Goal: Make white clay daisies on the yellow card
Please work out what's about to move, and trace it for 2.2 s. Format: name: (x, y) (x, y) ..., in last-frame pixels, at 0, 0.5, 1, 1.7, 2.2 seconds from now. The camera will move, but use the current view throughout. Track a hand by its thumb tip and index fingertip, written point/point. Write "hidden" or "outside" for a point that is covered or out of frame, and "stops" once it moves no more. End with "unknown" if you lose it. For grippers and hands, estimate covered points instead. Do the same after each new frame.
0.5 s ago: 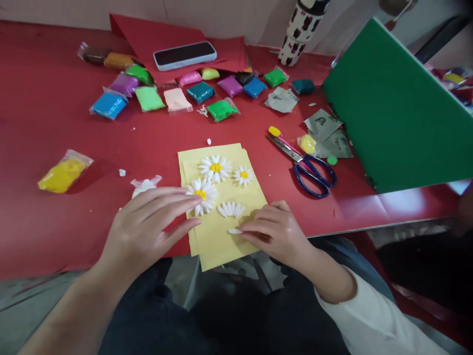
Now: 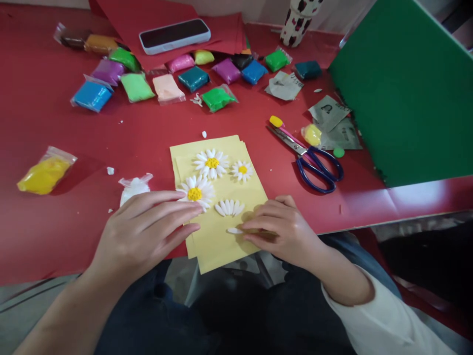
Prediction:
white clay petal: (234, 231) (234, 228) (222, 223) (219, 221) hidden
left hand: (190, 224)/(204, 210) (210, 236)/(212, 232) (217, 225)/(223, 215) (215, 217)/(215, 219) (221, 220)/(219, 219)
right hand: (246, 232)/(245, 230) (240, 227)/(242, 228) (230, 223)/(233, 226) (241, 213)/(237, 202) (239, 225)/(235, 216)

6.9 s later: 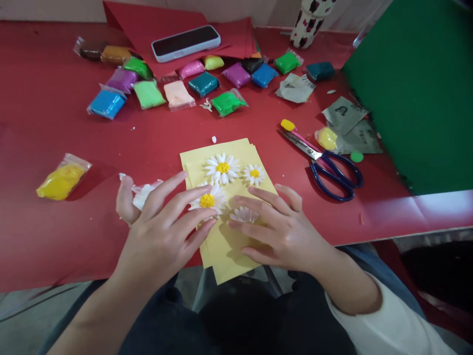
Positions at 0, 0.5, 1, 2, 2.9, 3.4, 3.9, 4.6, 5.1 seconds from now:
small bag of white clay: (144, 196) (144, 196) (144, 196) (144, 196) (144, 196) (144, 196) (173, 212) (189, 220) (109, 190)
left hand: (208, 218)/(210, 218) (211, 223)/(213, 224) (227, 226)/(225, 214) (235, 225)/(243, 205) unknown
right hand: (243, 245)/(233, 226) (252, 225)/(245, 209) (269, 207)/(258, 198) (261, 223)/(240, 208) (262, 223)/(240, 208) (288, 193)/(270, 190) (193, 211)/(184, 218) (185, 241)/(190, 252) (207, 213)/(211, 201)

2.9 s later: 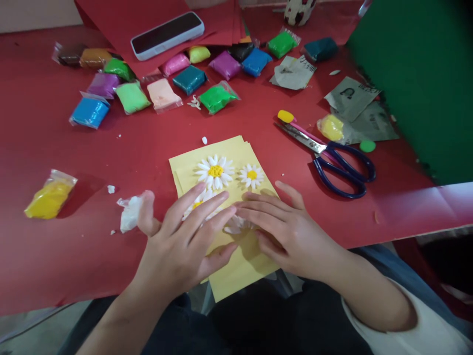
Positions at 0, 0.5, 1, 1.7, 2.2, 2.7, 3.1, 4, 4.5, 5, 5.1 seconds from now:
small bag of white clay: (132, 213) (132, 213) (165, 224) (184, 230) (95, 206) stops
white clay petal: hidden hidden hidden hidden (184, 228) hidden hidden (157, 268) (188, 282) (182, 263) (184, 267)
right hand: (262, 230)/(236, 216) (287, 200)/(265, 199) (175, 233)/(166, 241) (170, 265)/(178, 276) (178, 248)/(188, 226) (151, 322)/(96, 304) (143, 336)/(107, 305) (163, 265)/(150, 261) (168, 272)/(163, 281) (189, 266)/(182, 253) (195, 262)/(189, 255)

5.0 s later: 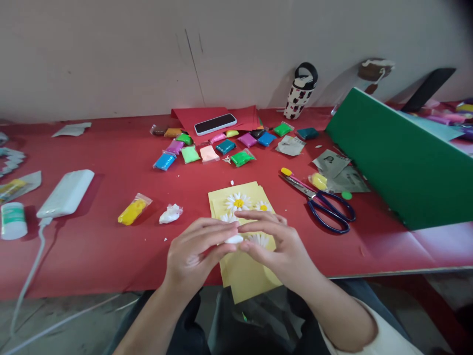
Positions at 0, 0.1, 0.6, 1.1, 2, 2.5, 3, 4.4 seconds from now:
white clay petal: (234, 240) (236, 240) (240, 240) (244, 244) (242, 243) (250, 248) (247, 241) (253, 244)
left hand: (236, 244)/(242, 232) (238, 246)/(243, 233) (244, 253)/(244, 233) (244, 236)/(247, 247) (240, 245)/(242, 239) (247, 244)/(253, 249) (249, 252)/(248, 228) (247, 247)/(255, 238)
right hand: (236, 243)/(234, 235) (240, 241)/(238, 235) (246, 237)/(243, 240) (241, 240)/(238, 238) (243, 242)/(240, 238) (243, 242)/(238, 245) (247, 239)/(243, 240) (241, 247)/(239, 252)

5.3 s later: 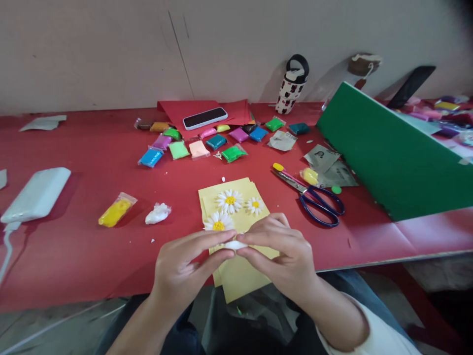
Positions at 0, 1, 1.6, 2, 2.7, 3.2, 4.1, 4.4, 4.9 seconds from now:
white clay petal: (235, 245) (242, 242) (234, 246) (237, 246) (243, 261) (243, 259) (247, 248) (246, 253) (245, 243)
left hand: (232, 248)/(234, 239) (236, 247)/(238, 233) (237, 248)/(238, 242) (237, 250)/(237, 241) (246, 273)/(244, 261) (243, 264)/(244, 253) (249, 248)/(253, 251) (250, 252)/(254, 256) (236, 248)/(240, 237)
right hand: (237, 247)/(235, 243) (243, 244)/(241, 241) (240, 246)/(241, 245) (242, 249)/(241, 243) (248, 259)/(246, 260) (246, 259)/(245, 258) (247, 247)/(243, 248) (243, 253)/(239, 251) (246, 243)/(242, 239)

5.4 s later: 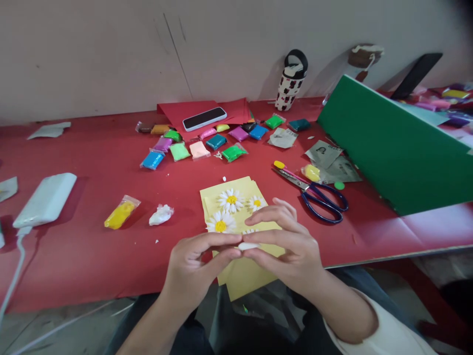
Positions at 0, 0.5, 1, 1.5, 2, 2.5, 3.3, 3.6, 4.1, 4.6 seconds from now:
white clay petal: (248, 246) (243, 245) (241, 248) (236, 250) (243, 247) (243, 249) (246, 246) (242, 244) (238, 249) (239, 251)
left hand: (239, 250)/(241, 239) (239, 251)/(242, 239) (240, 255)/(243, 240) (240, 253)/(242, 246) (242, 245)/(248, 248) (241, 247)/(249, 252) (236, 248)/(241, 241) (239, 250)/(240, 238) (240, 252)/(242, 243) (243, 252)/(242, 249)

